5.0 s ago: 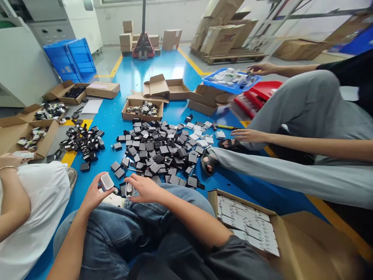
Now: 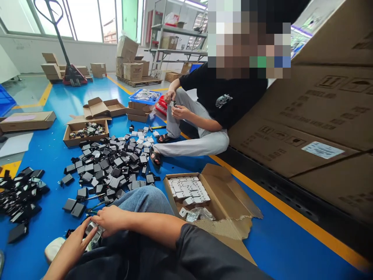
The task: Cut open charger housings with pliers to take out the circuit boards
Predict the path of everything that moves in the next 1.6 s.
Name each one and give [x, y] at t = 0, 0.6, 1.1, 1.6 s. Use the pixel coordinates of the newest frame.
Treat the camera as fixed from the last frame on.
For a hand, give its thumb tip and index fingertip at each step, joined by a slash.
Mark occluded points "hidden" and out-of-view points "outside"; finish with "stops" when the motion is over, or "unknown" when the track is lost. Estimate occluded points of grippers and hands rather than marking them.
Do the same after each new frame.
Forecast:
white charger plug insert: [93, 234] [95, 246] [96, 250] [94, 247]
left hand: [93, 230]/[90, 221] [91, 215]/[88, 207] [118, 187]/[115, 179] [119, 187]/[116, 173]
right hand: [98, 239]/[93, 224] [104, 248]/[98, 235] [104, 249]/[97, 239] [106, 250]/[96, 241]

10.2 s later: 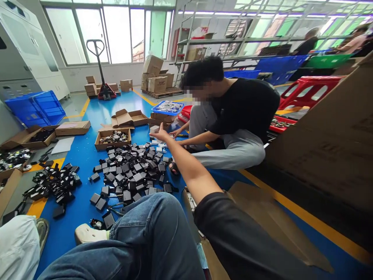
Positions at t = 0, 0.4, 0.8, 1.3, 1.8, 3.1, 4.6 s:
green-handled pliers: [114, 208] [114, 208] [114, 208] [115, 208] [116, 207] [121, 203] [121, 203]
white charger: hidden [154, 126] [117, 190] [107, 212] [103, 215] hidden hidden
small white end cap: hidden hidden hidden hidden hidden [202, 215] [212, 223]

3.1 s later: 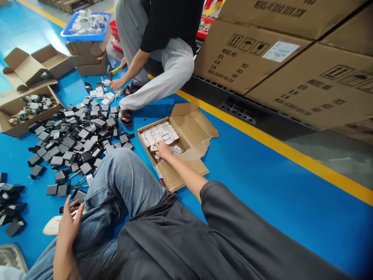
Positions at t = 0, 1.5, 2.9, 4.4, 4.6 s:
green-handled pliers: [79, 185] [79, 185] [64, 191] [30, 182] [21, 192]
left hand: [84, 203]/[70, 194] [85, 205]/[72, 195] [43, 209]/[39, 207] unknown
right hand: [157, 153]/[153, 147] [158, 150]/[162, 151] [79, 183]/[77, 178] [46, 180]/[47, 178] [38, 185]/[29, 184]

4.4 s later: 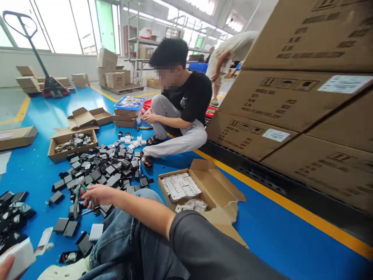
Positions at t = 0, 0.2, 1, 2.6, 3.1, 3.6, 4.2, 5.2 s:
green-handled pliers: [82, 198] [87, 201] [75, 225] outside [179, 179] [174, 188] hidden hidden
white charger housing: hidden hidden [43, 252] outside [129, 245] [144, 193] [156, 186] [149, 187]
circuit board with white cap: hidden hidden [64, 243] outside [162, 173] [156, 182] hidden [158, 187]
right hand: [83, 201]/[83, 200] [87, 202]/[76, 199] [91, 230]/[76, 224] [147, 247]/[143, 252] [183, 186]/[176, 184] [178, 193]/[171, 194] unknown

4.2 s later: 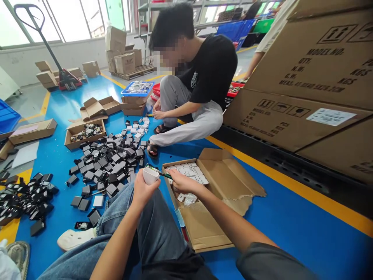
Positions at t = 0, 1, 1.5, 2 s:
white charger housing: [150, 177] [144, 177] [120, 192] [111, 201]
left hand: [158, 180]/[150, 173] [154, 180]/[149, 173] [126, 191]/[122, 186] [117, 199]/[113, 198]

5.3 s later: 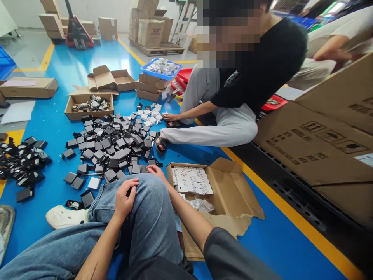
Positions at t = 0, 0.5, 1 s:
right hand: [147, 166]/[145, 167] [145, 123]/[148, 121] [147, 120]/[150, 120]

